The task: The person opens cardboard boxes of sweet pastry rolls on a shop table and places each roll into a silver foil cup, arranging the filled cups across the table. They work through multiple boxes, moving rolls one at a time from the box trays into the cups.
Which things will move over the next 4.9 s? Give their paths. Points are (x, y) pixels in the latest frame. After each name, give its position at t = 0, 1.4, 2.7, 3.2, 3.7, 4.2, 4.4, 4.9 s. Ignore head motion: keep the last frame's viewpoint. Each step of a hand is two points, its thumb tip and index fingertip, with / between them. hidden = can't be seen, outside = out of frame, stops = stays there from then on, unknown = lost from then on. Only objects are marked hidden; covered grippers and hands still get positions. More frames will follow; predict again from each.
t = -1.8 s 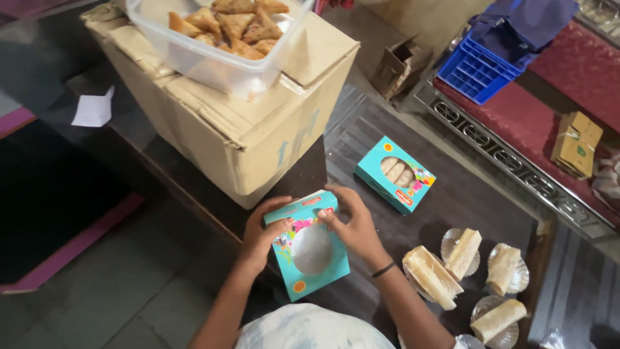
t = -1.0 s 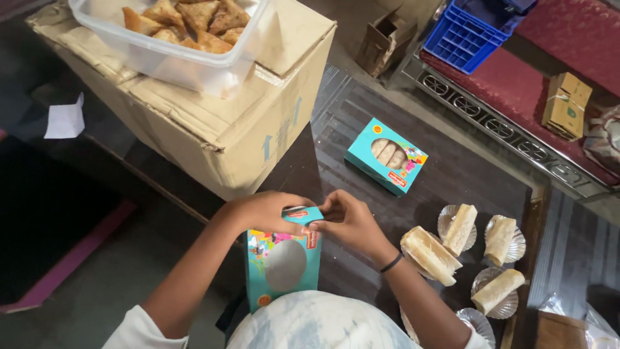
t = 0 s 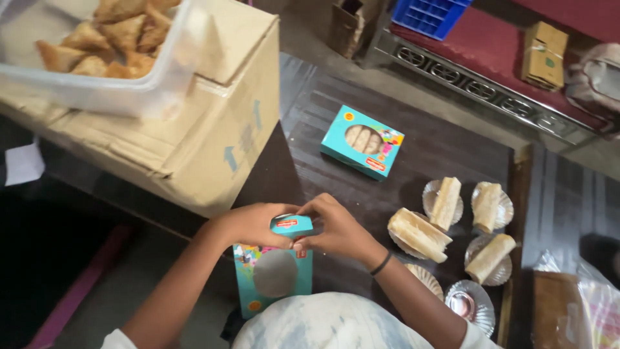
teal window box with silvery inside: (274, 267) (266, 256) (268, 268) (269, 264) (266, 263) (269, 251) (299, 212) (312, 74)
left hand: (289, 250)/(301, 215) (288, 207)/(294, 203) (288, 217)/(298, 223) (293, 214)/(300, 215) (292, 220)/(297, 215) (298, 199)/(299, 202) (289, 170)/(286, 151) (304, 199)/(305, 184)
right hand: (296, 246)/(299, 214) (284, 233)/(290, 207) (289, 242)/(301, 225) (290, 233)/(304, 213) (287, 236)/(302, 216) (293, 223)/(297, 200) (327, 182)/(323, 182) (323, 87)/(324, 92)

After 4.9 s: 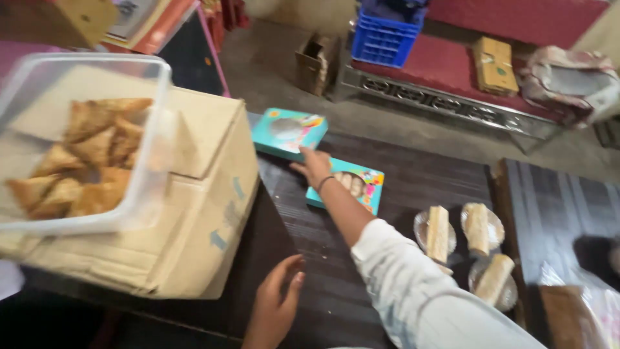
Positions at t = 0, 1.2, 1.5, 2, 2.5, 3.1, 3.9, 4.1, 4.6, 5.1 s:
teal window box with silvery inside: (289, 133) (270, 150) stops
foil cup with pastry roll: (436, 233) (436, 233) (436, 233) (436, 236) (433, 192) (441, 178) stops
foil cup with pastry roll: (481, 229) (481, 229) (481, 229) (481, 229) (482, 235) (481, 190) (473, 188) stops
foil cup with pastry roll: (494, 281) (494, 281) (494, 281) (501, 296) (493, 295) (493, 295) (487, 291) (483, 264) (479, 226) (477, 227)
foil cup with wide split pastry roll: (441, 269) (418, 289) (403, 281) (403, 281) (403, 281) (403, 281) (409, 282) (416, 259) (431, 226) (433, 227)
left hand: (300, 275)/(298, 258) (426, 264)/(422, 253) (430, 246)/(421, 238) (423, 228)/(420, 222) (420, 194)/(422, 190) (431, 171)/(427, 165) (439, 264)/(437, 261) (425, 239)/(424, 237) (416, 213)/(410, 207) (462, 332)/(457, 320)
right hand: (301, 146)/(303, 148) (463, 321)/(465, 306) (473, 327)/(474, 310) (554, 303)/(559, 297) (510, 234)/(511, 224) (526, 199)/(526, 195) (528, 288)/(526, 276) (523, 267)/(522, 259) (508, 240)/(506, 237) (512, 347)/(506, 327)

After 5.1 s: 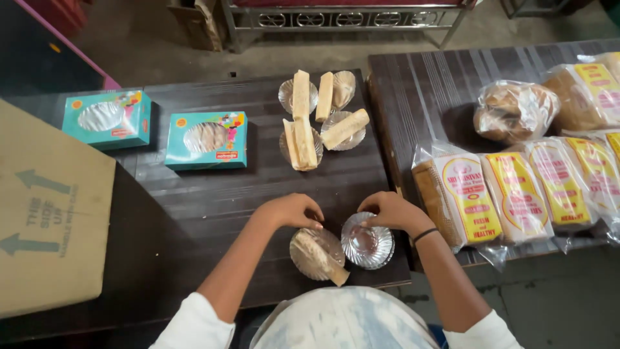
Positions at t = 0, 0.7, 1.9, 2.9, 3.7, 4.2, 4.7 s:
foil cup with pastry roll: (318, 254) (311, 224) (299, 188) stops
stack of empty foil cups: (368, 240) (373, 242) (346, 226) stops
left hand: (318, 229)/(319, 219) (297, 204)/(297, 202) (266, 255)/(265, 244) (191, 169)/(182, 142) (193, 172)/(192, 144) (193, 178)/(193, 143) (164, 162)/(153, 155)
right hand: (364, 225)/(361, 210) (391, 237)/(394, 228) (345, 213)/(345, 196) (208, 164)/(201, 162) (217, 173)/(210, 170) (226, 178)/(224, 179) (217, 151)/(229, 158)

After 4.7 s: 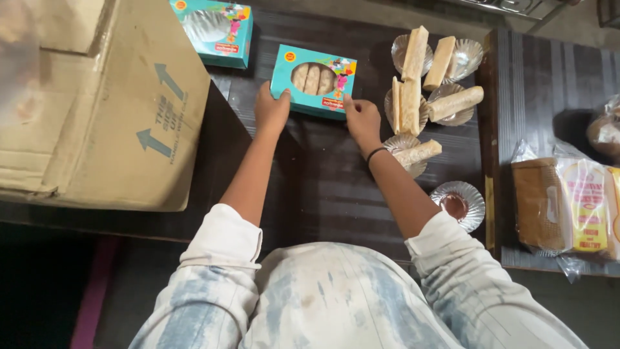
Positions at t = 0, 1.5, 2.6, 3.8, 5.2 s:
teal box lid with oval window: (313, 80) (329, 143) (317, 155) (330, 85) (330, 85)
box tray of pastry rolls: (313, 83) (329, 145) (315, 157) (307, 151) (312, 159)
left hand: (288, 92)/(275, 81) (237, 77)/(235, 78) (283, 152)/(279, 148) (253, 167)/(255, 161) (271, 146)/(275, 142)
right hand: (345, 96)/(348, 107) (353, 157)/(353, 158) (346, 164)/(346, 163) (313, 138)/(316, 131) (323, 144)/(325, 154)

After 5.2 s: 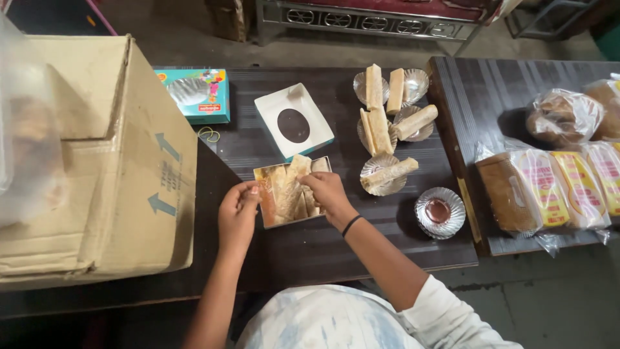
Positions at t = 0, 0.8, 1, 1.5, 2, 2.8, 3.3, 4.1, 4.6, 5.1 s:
stack of empty foil cups: (440, 212) (440, 212) (440, 212) (443, 223) (446, 224) (441, 240) (439, 237) (437, 238) (442, 240) (430, 234)
single pastry roll: (294, 177) (444, 207) (489, 217) (529, 227) (532, 227) (537, 217) (532, 215) (534, 225) (535, 223) (544, 200)
left hand: (254, 189)/(257, 185) (405, 195)/(402, 188) (462, 197)/(461, 184) (474, 211)/(481, 194) (483, 213)/(486, 204) (472, 220)/(482, 216) (473, 227)/(485, 215) (462, 225)/(460, 225) (476, 227)/(472, 220) (480, 201)/(474, 188)
right hand: (301, 178)/(305, 186) (458, 204)/(463, 211) (505, 215)/(511, 224) (545, 224)/(557, 237) (548, 223)/(563, 238) (553, 213)/(570, 227) (546, 211)/(559, 222) (549, 220)/(563, 234) (553, 220)/(567, 236) (561, 194)/(569, 202)

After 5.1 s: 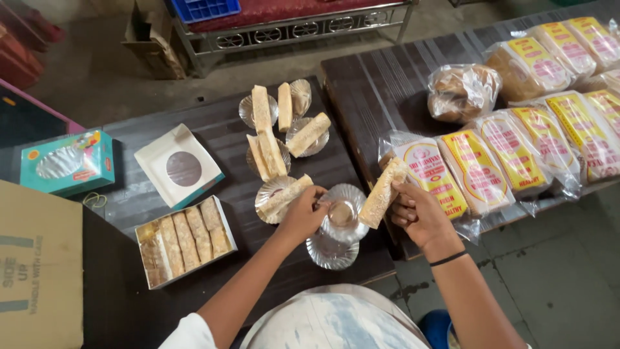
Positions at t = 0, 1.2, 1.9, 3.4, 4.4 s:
single pastry roll: (383, 193) (341, 167) (305, 185) (330, 165) (256, 186)
silver foil cup: (343, 212) (338, 160) (303, 177) (326, 166) (255, 182)
silver foil cup: hidden hidden (336, 162) (379, 247) (113, 281)
left hand: (330, 206)/(327, 193) (340, 167)/(327, 162) (308, 187)/(305, 176) (338, 175)/(311, 157) (93, 289)/(103, 277)
right hand: (397, 183)/(404, 190) (342, 158)/(341, 168) (347, 153)/(347, 135) (399, 246)/(406, 246) (145, 252)/(147, 242)

